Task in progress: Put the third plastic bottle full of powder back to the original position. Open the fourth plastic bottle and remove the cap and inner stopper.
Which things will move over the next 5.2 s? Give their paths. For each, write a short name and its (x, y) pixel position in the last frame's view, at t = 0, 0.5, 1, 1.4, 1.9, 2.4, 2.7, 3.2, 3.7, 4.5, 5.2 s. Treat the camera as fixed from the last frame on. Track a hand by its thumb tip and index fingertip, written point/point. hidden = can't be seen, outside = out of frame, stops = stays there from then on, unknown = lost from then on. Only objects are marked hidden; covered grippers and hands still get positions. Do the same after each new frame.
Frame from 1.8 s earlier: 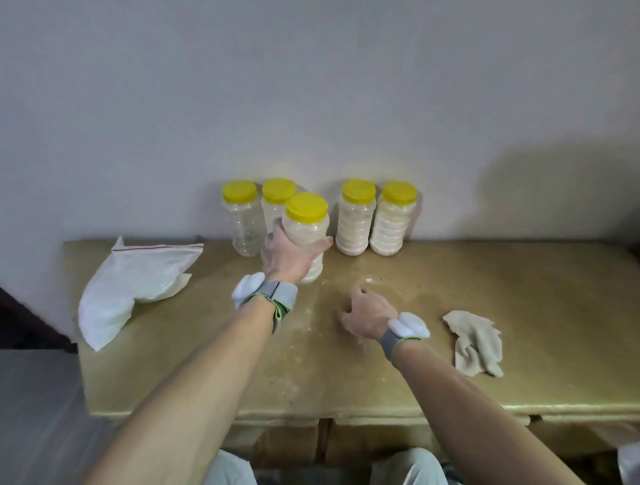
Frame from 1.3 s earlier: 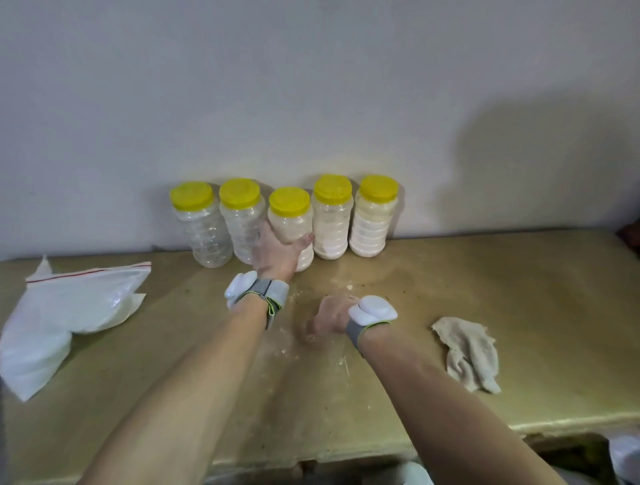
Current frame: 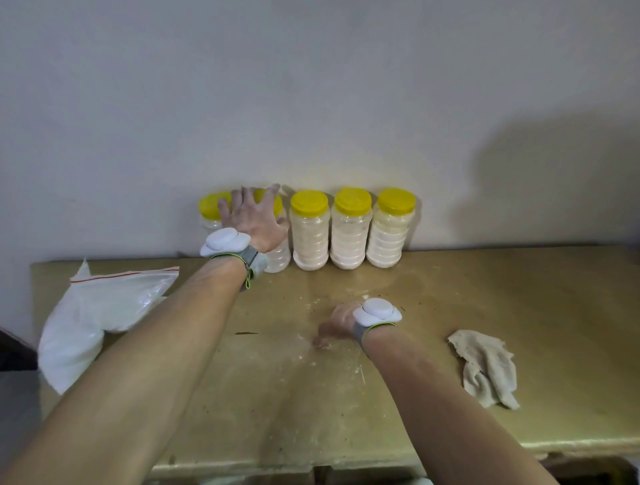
clear plastic bottle: (272, 240) (271, 252) (285, 323) (267, 358) (238, 379) (250, 401) (250, 406) stops
yellow screw cap: (268, 202) (267, 213) (260, 269) (246, 306) (277, 341) (305, 392) (305, 404) (307, 402) (313, 402) (360, 367) (373, 365)
left hand: (280, 216)/(272, 188) (281, 223)/(277, 207) (279, 276)/(277, 260) (271, 317)/(247, 297) (281, 392)/(251, 344) (288, 436)/(278, 374) (289, 438)/(277, 373) (288, 439)/(276, 372) (288, 440)/(282, 375) (285, 434)/(272, 370) (284, 435)/(273, 373)
right hand: (312, 340)/(332, 329) (316, 336)/(337, 333) (275, 380)/(325, 329) (242, 415)/(282, 375) (279, 414)/(282, 386) (287, 384)/(293, 397) (285, 379)/(293, 371) (287, 382)/(293, 377) (310, 440)/(300, 373) (346, 389)/(369, 353) (318, 406)/(311, 414)

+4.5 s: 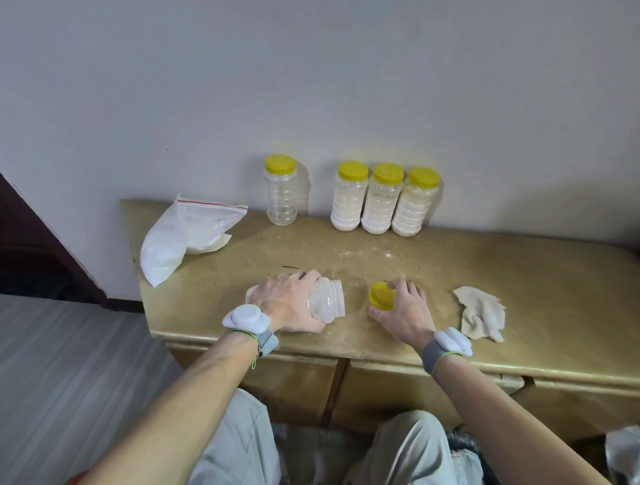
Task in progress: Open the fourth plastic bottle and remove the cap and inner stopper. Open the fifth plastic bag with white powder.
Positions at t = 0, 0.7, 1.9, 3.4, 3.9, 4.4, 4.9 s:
clear plastic bottle: (300, 300) (300, 303) (290, 300) (361, 260) stops
translucent round inner stopper: (341, 298) (342, 302) (335, 300) (419, 290) stops
zip bag of white powder: (209, 226) (209, 226) (209, 226) (209, 226) (224, 223) (237, 236) (281, 284)
left hand: (326, 322)/(318, 282) (325, 322)/(319, 284) (314, 317)/(310, 284) (253, 254)/(252, 227) (204, 210)/(208, 196) (224, 197)/(223, 202) (287, 260)/(286, 263)
right hand: (370, 308)/(389, 288) (351, 307)/(345, 311) (339, 302)/(341, 305) (285, 313)/(289, 308) (268, 310)/(284, 295) (259, 311)/(281, 297) (293, 302)/(297, 288)

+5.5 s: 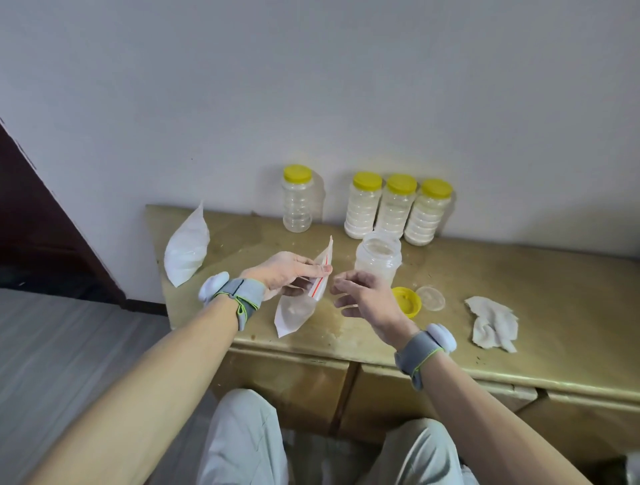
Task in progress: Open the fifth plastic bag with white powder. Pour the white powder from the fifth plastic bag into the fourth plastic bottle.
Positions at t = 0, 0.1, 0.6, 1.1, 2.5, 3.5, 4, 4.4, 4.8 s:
zip bag of white powder: (302, 297) (303, 297) (303, 299) (304, 298) (300, 298) (298, 282) (306, 281) (311, 289) (307, 293)
left hand: (333, 272)/(324, 277) (335, 269)/(327, 278) (327, 277)/(327, 281) (333, 284)/(326, 288) (312, 274)/(307, 277) (265, 243)/(268, 243) (310, 311)/(294, 254) (332, 283)/(311, 252) (320, 239)/(319, 261)
right hand: (336, 280)/(334, 282) (332, 283)/(331, 285) (328, 277)/(327, 285) (334, 277)/(330, 282) (322, 283)/(321, 289) (337, 254)/(332, 256) (334, 306)/(333, 301) (330, 326)/(329, 315) (329, 304)/(327, 319)

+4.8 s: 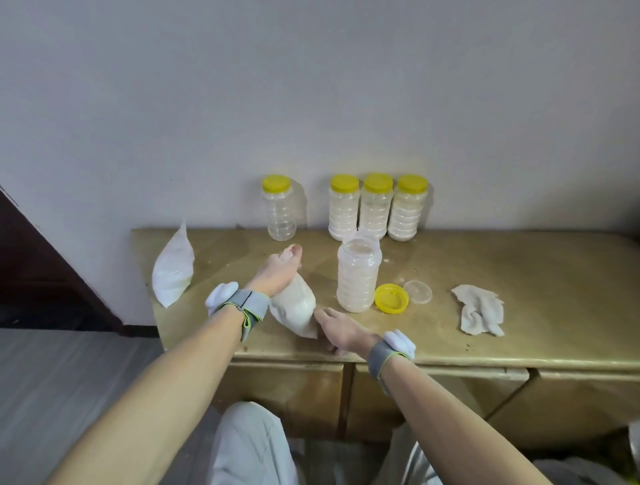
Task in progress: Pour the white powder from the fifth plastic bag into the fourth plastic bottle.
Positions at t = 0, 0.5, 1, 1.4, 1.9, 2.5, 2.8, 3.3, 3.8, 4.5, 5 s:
zip bag of white powder: (293, 300) (300, 220) (368, 197) (407, 208) (390, 216) (386, 220) (385, 222) (378, 224) stops
left hand: (301, 246)/(303, 268) (283, 183)/(292, 181) (328, 166)/(325, 180) (365, 210)/(367, 212) (361, 247)/(361, 249) (363, 250)/(359, 257) (383, 258)/(374, 259) (380, 263)/(369, 260) (383, 262)/(370, 250) (382, 264)/(370, 244) (383, 263)/(373, 244)
right hand: (316, 309)/(317, 324) (319, 210)/(284, 228) (374, 186)/(368, 189) (421, 196)/(423, 189) (384, 210)/(400, 181) (377, 217)/(392, 191) (382, 218)/(394, 194) (367, 207)/(391, 192) (377, 219)/(390, 196) (378, 213)/(391, 190) (368, 211)/(383, 200)

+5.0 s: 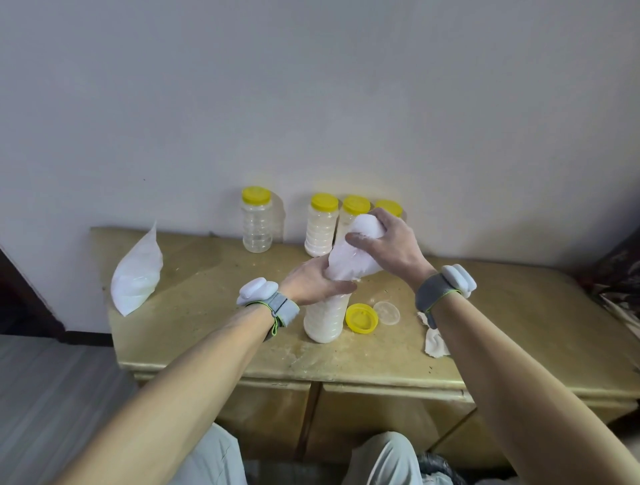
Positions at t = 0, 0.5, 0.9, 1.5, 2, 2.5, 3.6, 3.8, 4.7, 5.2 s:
left hand: (359, 284)/(350, 264) (357, 287)/(333, 261) (359, 287)/(344, 266) (357, 289)/(343, 267) (354, 286)/(342, 264) (355, 289)/(343, 263) (358, 290)/(342, 263) (359, 290)/(349, 263) (353, 289)/(349, 261) (346, 269)/(333, 242)
right hand: (349, 232)/(363, 223) (357, 238)/(364, 219) (353, 235)/(362, 222) (355, 230)/(368, 236) (348, 231)/(357, 234) (349, 228)/(363, 233) (343, 245)/(350, 234) (347, 250)/(351, 237) (349, 243)/(358, 239) (353, 250)/(358, 248)

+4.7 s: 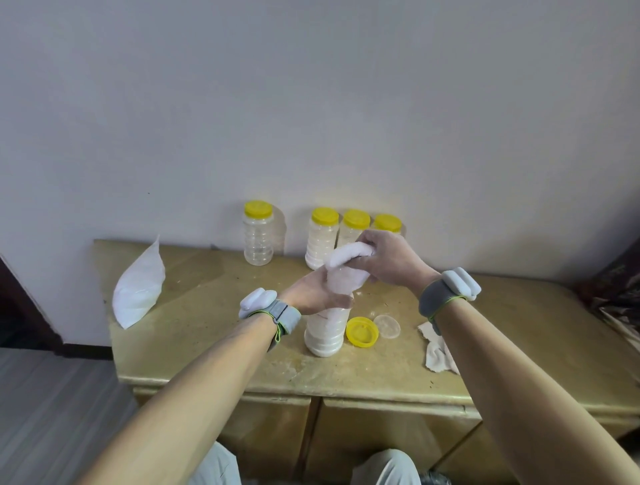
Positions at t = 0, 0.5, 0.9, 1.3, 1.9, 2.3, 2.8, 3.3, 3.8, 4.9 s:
zip bag of white powder: (347, 268) (347, 269) (341, 273) (338, 277) (339, 270) (341, 271) (337, 275) (339, 274) (335, 273) (336, 262)
left hand: (354, 302)/(349, 275) (347, 283)/(333, 255) (331, 268)/(326, 264) (322, 259)/(316, 262) (316, 251)/(313, 255) (323, 251)/(320, 255) (325, 258)/(319, 265) (330, 264)/(325, 259) (325, 253)/(318, 257) (316, 240)/(313, 241)
right hand: (350, 257)/(358, 253) (353, 264)/(358, 261) (348, 266)/(354, 263) (346, 275)/(353, 270) (354, 267)/(362, 267) (361, 265)/(363, 264) (357, 267)/(358, 263) (354, 269)/(356, 261) (351, 272)/(354, 268) (361, 253)/(365, 252)

